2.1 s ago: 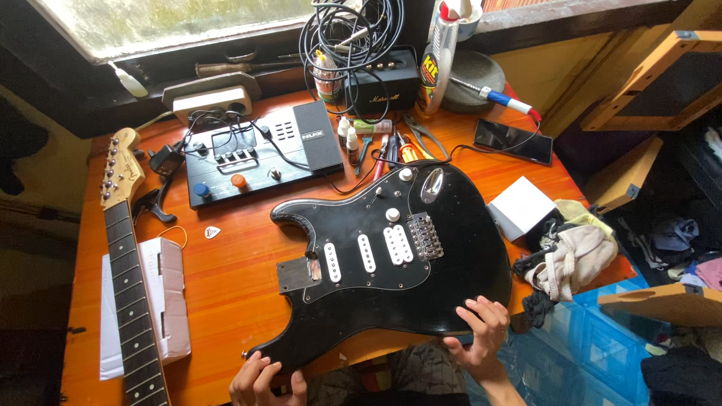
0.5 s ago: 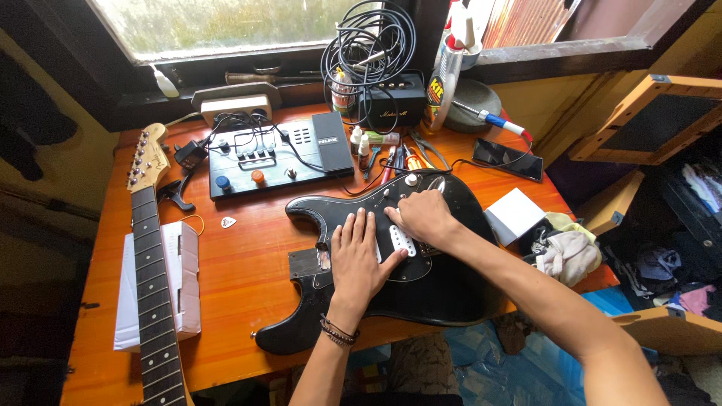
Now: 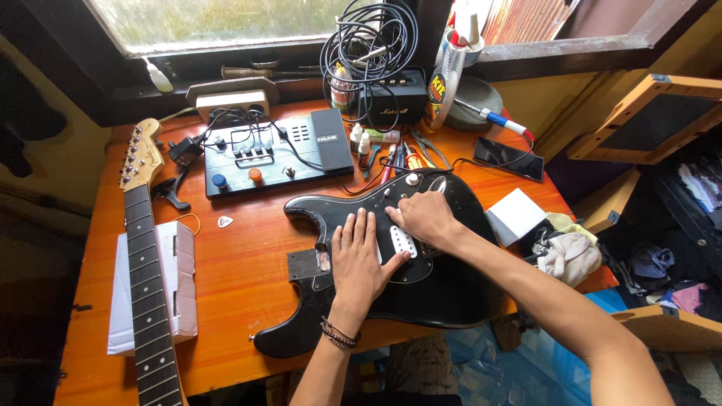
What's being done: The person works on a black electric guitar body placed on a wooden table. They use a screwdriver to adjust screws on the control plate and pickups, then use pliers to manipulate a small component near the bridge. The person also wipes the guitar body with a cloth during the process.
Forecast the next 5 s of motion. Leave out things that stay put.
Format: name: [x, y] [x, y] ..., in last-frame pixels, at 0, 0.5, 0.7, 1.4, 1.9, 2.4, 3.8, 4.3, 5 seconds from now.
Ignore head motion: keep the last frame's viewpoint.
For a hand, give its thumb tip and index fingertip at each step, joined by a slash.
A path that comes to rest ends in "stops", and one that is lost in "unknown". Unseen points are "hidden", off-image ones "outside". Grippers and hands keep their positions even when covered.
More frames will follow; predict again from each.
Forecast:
left hand: [411, 255]/[372, 215] [412, 255]/[373, 214] [413, 255]/[373, 214] [404, 218]/[396, 210] [405, 214]/[390, 207] [407, 211]/[389, 216] [416, 209]/[396, 209] [405, 213]/[379, 198] [402, 211]/[386, 215]
right hand: [388, 210]/[409, 214] [388, 209]/[408, 217] [390, 210]/[409, 214] [414, 214]/[413, 211] [408, 214]/[415, 212] [407, 215]/[414, 210] [413, 208]/[414, 212] [410, 211]/[410, 213] [408, 213]/[411, 212]

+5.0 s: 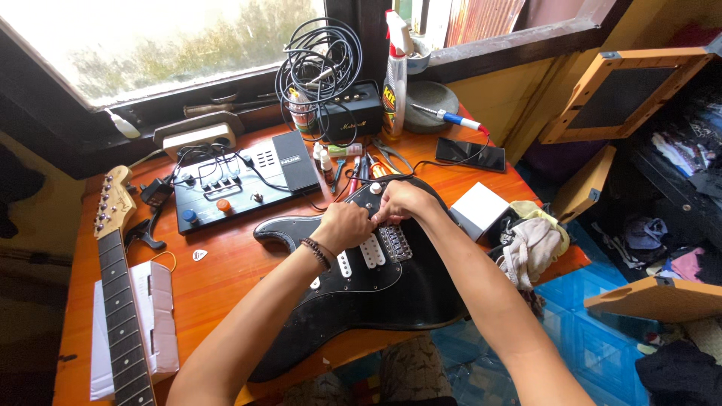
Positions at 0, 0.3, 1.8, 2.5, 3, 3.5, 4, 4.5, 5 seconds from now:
left hand: [371, 221]/[358, 227] [369, 224]/[357, 227] [373, 228]/[360, 223] [372, 226]/[361, 223] [376, 225]/[359, 223] [395, 214]/[369, 219] [396, 214]/[369, 218] [372, 224]/[365, 225] [373, 227]/[357, 225]
right hand: [377, 222]/[380, 220] [377, 222]/[380, 221] [377, 224]/[383, 222] [377, 223]/[384, 221] [378, 224]/[385, 223] [385, 209]/[383, 207] [378, 214]/[380, 206] [375, 218]/[380, 210] [372, 171]/[383, 172]

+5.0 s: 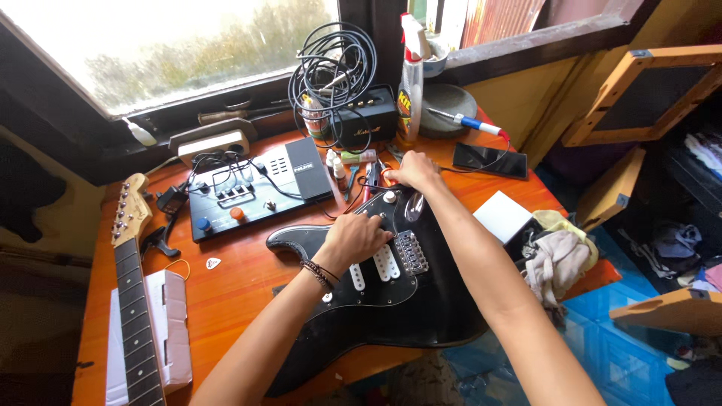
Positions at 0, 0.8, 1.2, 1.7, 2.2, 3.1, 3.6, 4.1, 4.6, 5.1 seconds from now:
orange-handled screwdriver: [388, 175] [418, 142] [579, 226] [570, 238] [672, 173] [403, 191] [411, 215] stops
off-white cloth: [556, 264] [556, 264] [556, 264] [559, 277] [598, 209] [423, 247] [425, 249] stops
left hand: [388, 235]/[371, 233] [387, 231]/[373, 227] [392, 230]/[375, 225] [388, 238]/[370, 233] [376, 239]/[377, 221] [384, 243]/[386, 208] [375, 246]/[385, 229] [373, 246]/[398, 216] [374, 243]/[394, 226] [377, 242]/[394, 226]
right hand: [387, 176]/[398, 177] [420, 143]/[422, 152] [545, 241]/[578, 234] [546, 251]/[568, 238] [623, 164]/[648, 178] [397, 206]/[408, 203] [400, 225]/[405, 220] [399, 225]/[411, 229] [394, 217]/[406, 221] [399, 215]/[408, 218]

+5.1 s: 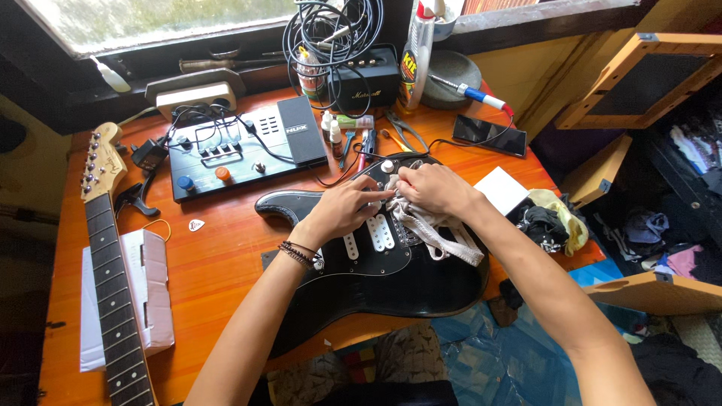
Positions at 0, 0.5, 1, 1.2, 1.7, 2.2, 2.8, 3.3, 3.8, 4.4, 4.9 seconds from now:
right hand: [398, 184]/[406, 188] [400, 184]/[409, 189] [402, 195]/[408, 190] [411, 184]/[420, 182] [408, 197]/[401, 187] [402, 197]/[397, 194] [403, 199]/[401, 192] [402, 197]/[405, 193] [414, 153]/[406, 160] [400, 166]/[412, 185] [397, 180]/[407, 176]

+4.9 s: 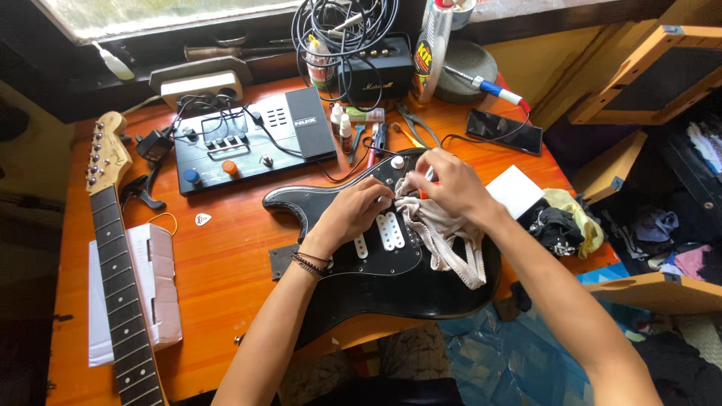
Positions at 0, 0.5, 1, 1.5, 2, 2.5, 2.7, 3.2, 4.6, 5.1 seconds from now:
orange-handled screwdriver: [425, 186] [428, 191] [421, 186] [424, 192] [430, 194] [430, 197] [427, 202] [427, 195] [419, 205] [419, 204]
right hand: [408, 180]/[419, 175] [424, 203]/[417, 190] [420, 186]/[411, 181] [426, 195]/[419, 191] [433, 193]/[425, 190] [428, 197]/[422, 193] [418, 210]/[416, 198] [414, 197]/[417, 202] [410, 208]/[415, 199] [410, 207]/[418, 201]

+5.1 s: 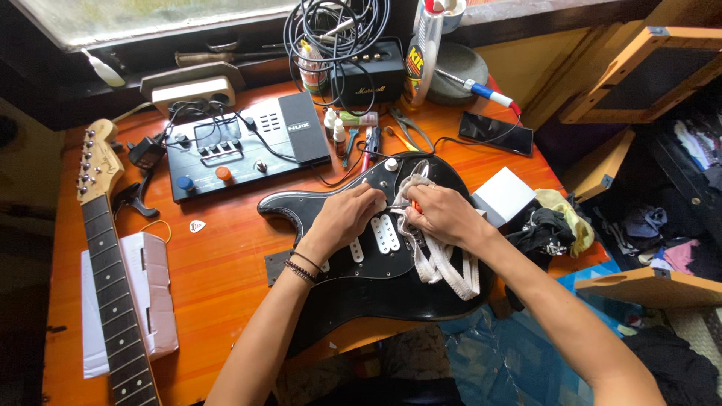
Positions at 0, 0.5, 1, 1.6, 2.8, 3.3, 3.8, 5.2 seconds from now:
orange-handled screwdriver: [414, 206] [417, 208] [428, 205] [444, 196] [407, 188] [412, 187] [413, 194] [421, 190]
left hand: [377, 208]/[379, 205] [379, 208]/[383, 201] [376, 209]/[380, 203] [378, 211]/[383, 205] [391, 203]/[377, 194] [390, 202]/[376, 194] [380, 209]/[372, 199] [377, 209]/[373, 199]
right hand: [406, 210]/[413, 204] [406, 210]/[415, 205] [417, 208]/[427, 203] [428, 200]/[437, 194] [391, 196]/[399, 183] [400, 201]/[405, 185] [410, 203]/[410, 190] [430, 209]/[429, 183]

